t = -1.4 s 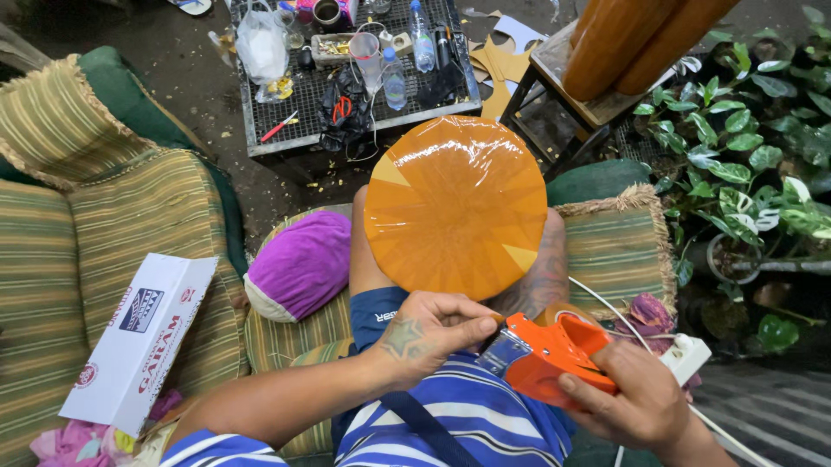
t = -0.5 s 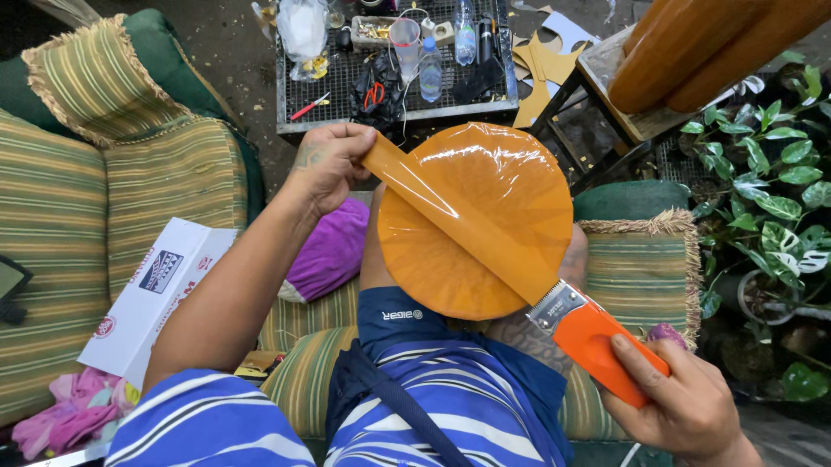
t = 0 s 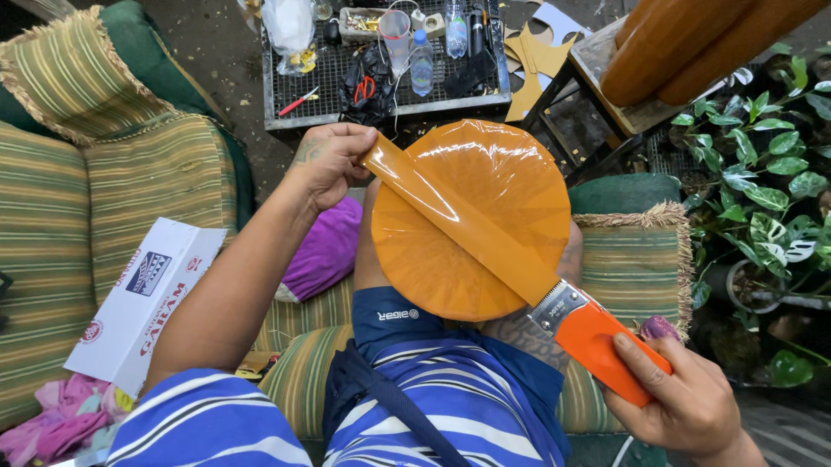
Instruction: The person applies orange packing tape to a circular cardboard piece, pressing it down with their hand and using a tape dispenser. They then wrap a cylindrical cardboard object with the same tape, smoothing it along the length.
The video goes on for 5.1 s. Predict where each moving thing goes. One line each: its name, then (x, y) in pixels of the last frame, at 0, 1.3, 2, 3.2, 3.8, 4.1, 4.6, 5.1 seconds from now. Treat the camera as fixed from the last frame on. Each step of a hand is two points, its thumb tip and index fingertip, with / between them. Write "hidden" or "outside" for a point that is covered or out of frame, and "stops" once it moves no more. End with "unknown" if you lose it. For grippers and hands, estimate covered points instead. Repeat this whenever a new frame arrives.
large yellow taped cardboard cylinder: (471, 221) (483, 220) (493, 231) (488, 221) (482, 216) (465, 209) (441, 229) (393, 264)
orange tape dispenser with tape roll: (600, 344) (611, 323) (609, 319) (592, 312) (679, 246) (690, 279) (687, 286) (687, 286)
left hand: (371, 133)/(375, 137) (411, 157)/(415, 153) (412, 196)/(420, 138) (514, 312)/(558, 278) (515, 311)/(547, 272) (508, 328)/(529, 294) (450, 248)/(369, 147) (401, 214)/(377, 181)
right hand: (614, 378)/(622, 333) (614, 349)/(623, 313) (608, 344)/(627, 315) (616, 350)/(598, 304) (665, 264)/(684, 238) (666, 290)/(671, 261) (489, 285)/(514, 159) (393, 209)/(413, 162)

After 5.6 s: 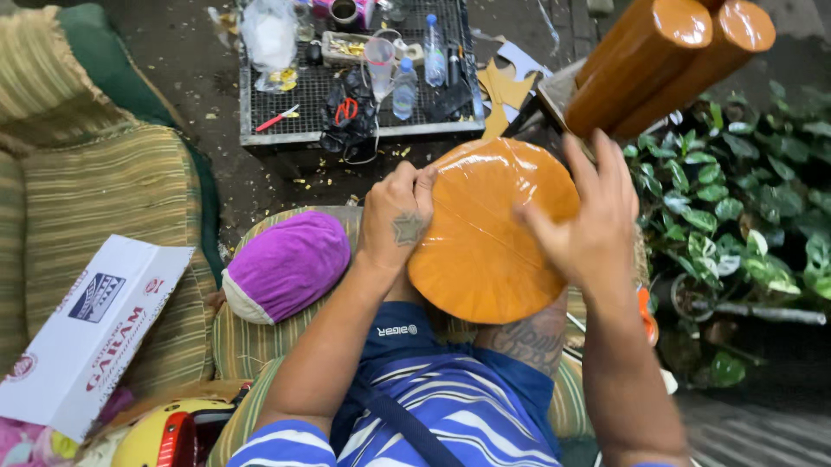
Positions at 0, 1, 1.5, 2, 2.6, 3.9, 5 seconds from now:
large yellow taped cardboard cylinder: (495, 231) (535, 139) (554, 194) (541, 281) (544, 215) (654, 183) (578, 141)
left hand: (431, 166)/(419, 180) (458, 72)/(486, 72) (425, 220)/(457, 241) (431, 242)/(469, 250) (448, 155)/(480, 152) (528, 183)/(538, 179) (509, 170)/(493, 152)
right hand: (521, 208)/(573, 147) (645, 123)/(651, 79) (658, 203)/(669, 162) (634, 224)/(593, 249) (651, 292)/(634, 246) (673, 218)/(641, 198) (635, 190)/(606, 174)

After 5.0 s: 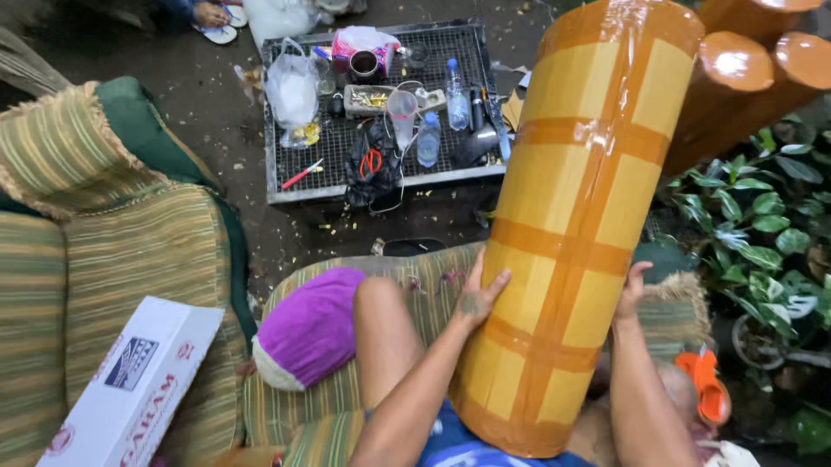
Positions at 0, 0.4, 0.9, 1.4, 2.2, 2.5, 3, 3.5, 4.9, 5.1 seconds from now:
large yellow taped cardboard cylinder: (575, 227) (571, 227) (533, 253) (582, 256) (538, 276) (540, 275) (563, 258) (561, 260) (569, 268) (567, 267)
orange tape dispenser with tape roll: (704, 387) (704, 387) (704, 387) (704, 387) (704, 387) (704, 387) (683, 328) (677, 331) (502, 344) (495, 349)
left hand: (506, 277)/(486, 249) (490, 239)/(478, 216) (482, 237)/(479, 219) (518, 243)/(521, 217) (504, 279)/(510, 234) (502, 280)/(509, 235) (499, 282)/(507, 240) (497, 273)/(491, 245) (482, 289)/(493, 248) (482, 288)/(494, 248)
right hand: (651, 270)/(614, 251) (578, 257)/(561, 247) (554, 275)/(537, 265) (591, 295)/(584, 287) (573, 376)/(601, 377) (613, 321)/(641, 331) (662, 323)/(696, 337) (661, 320)/(669, 331) (495, 344)/(501, 356) (489, 344)/(495, 356)

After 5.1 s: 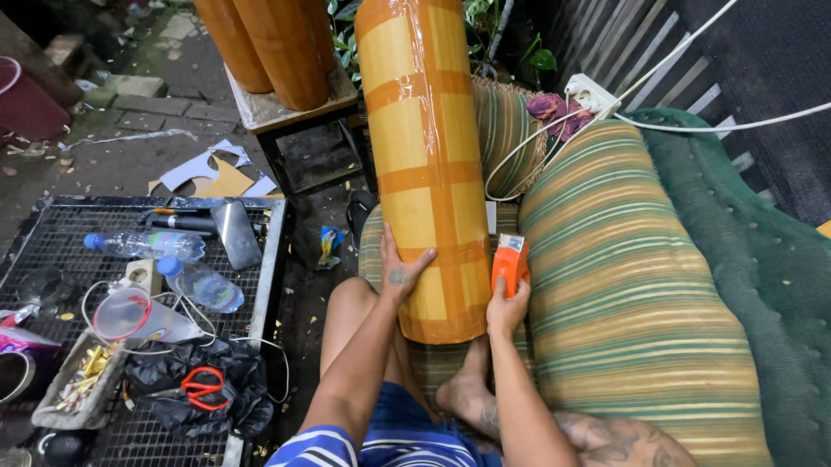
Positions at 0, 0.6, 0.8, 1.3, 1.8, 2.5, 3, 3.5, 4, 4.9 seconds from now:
orange tape dispenser with tape roll: (509, 266) (515, 280) (518, 286) (496, 301) (489, 281) (458, 157) (449, 91) (446, 85) (448, 84) (454, 82)
left hand: (432, 252)/(381, 223) (434, 253)/(384, 221) (439, 249)/(419, 224) (477, 317)/(491, 265) (481, 257)/(485, 242) (450, 49)/(448, 51) outside outside outside outside
right hand: (501, 272)/(515, 271) (506, 288)/(516, 283) (502, 304)/(517, 291) (496, 328)/(511, 306) (486, 301)/(507, 277) (456, 149)/(477, 112) (452, 76)/(468, 42) (449, 71)/(465, 39) (446, 59)/(466, 43) (458, 53)/(468, 45)

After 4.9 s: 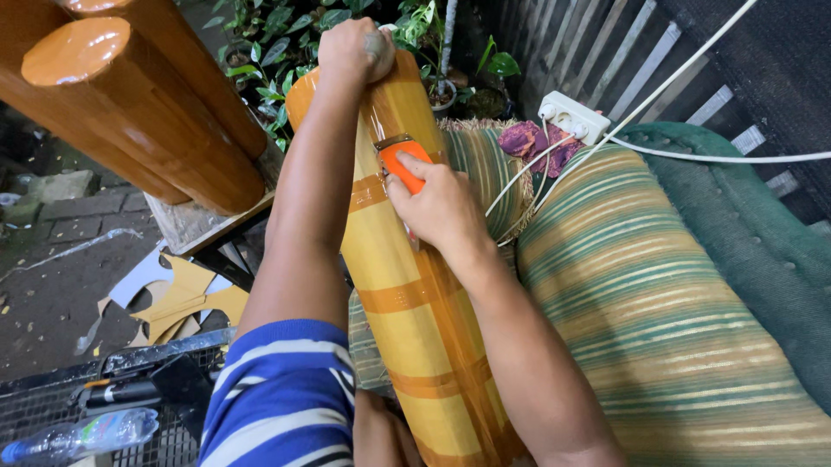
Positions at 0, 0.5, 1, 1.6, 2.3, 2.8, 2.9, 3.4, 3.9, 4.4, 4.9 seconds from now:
large yellow taped cardboard cylinder: (409, 266) hidden hidden (398, 253) (399, 246) (399, 245) (398, 247) (406, 247) (418, 249) (418, 257) (430, 282)
orange tape dispenser with tape roll: (405, 166) (437, 242) (433, 263) (429, 259) (460, 347) (462, 343) (462, 343) (474, 368) (497, 416) (503, 422) outside
right hand: (392, 182)/(405, 156) (426, 262)/(436, 233) (420, 276)/(431, 250) (416, 279)/(426, 251) (448, 373)/(455, 336) (450, 365)/(457, 333) (451, 365)/(458, 333) (463, 396)/(470, 362) (489, 439)/(494, 408) (492, 443)/(496, 411) outside/(515, 466)

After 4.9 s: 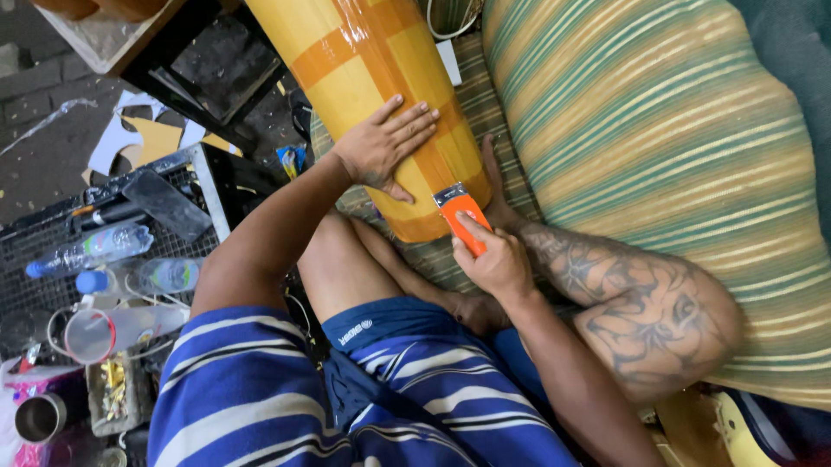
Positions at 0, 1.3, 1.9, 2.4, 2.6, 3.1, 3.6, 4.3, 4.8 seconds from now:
large yellow taped cardboard cylinder: (377, 78) (375, 114) (375, 109) (373, 98) (355, 87) (329, 37) (335, 22) (329, 13) (325, 54)
orange tape dispenser with tape roll: (465, 218) (485, 250) (479, 268) (484, 272) (489, 268) (502, 227) (482, 234) (480, 231) (473, 250)
left hand: (410, 204)/(432, 121) (424, 247)/(465, 219) (430, 245)/(466, 222) (440, 241)/(463, 214) (446, 239)/(465, 216) (406, 192)/(343, 170) (426, 182)/(359, 154) (398, 175)/(324, 142) (425, 227)/(431, 209)
right hand: (457, 241)/(460, 214) (479, 257)/(484, 236) (472, 274)/(474, 257) (476, 276)/(481, 257) (484, 269)/(491, 248) (533, 214)/(525, 193) (508, 223)/(506, 196) (489, 245)/(498, 212) (469, 279)/(474, 256)

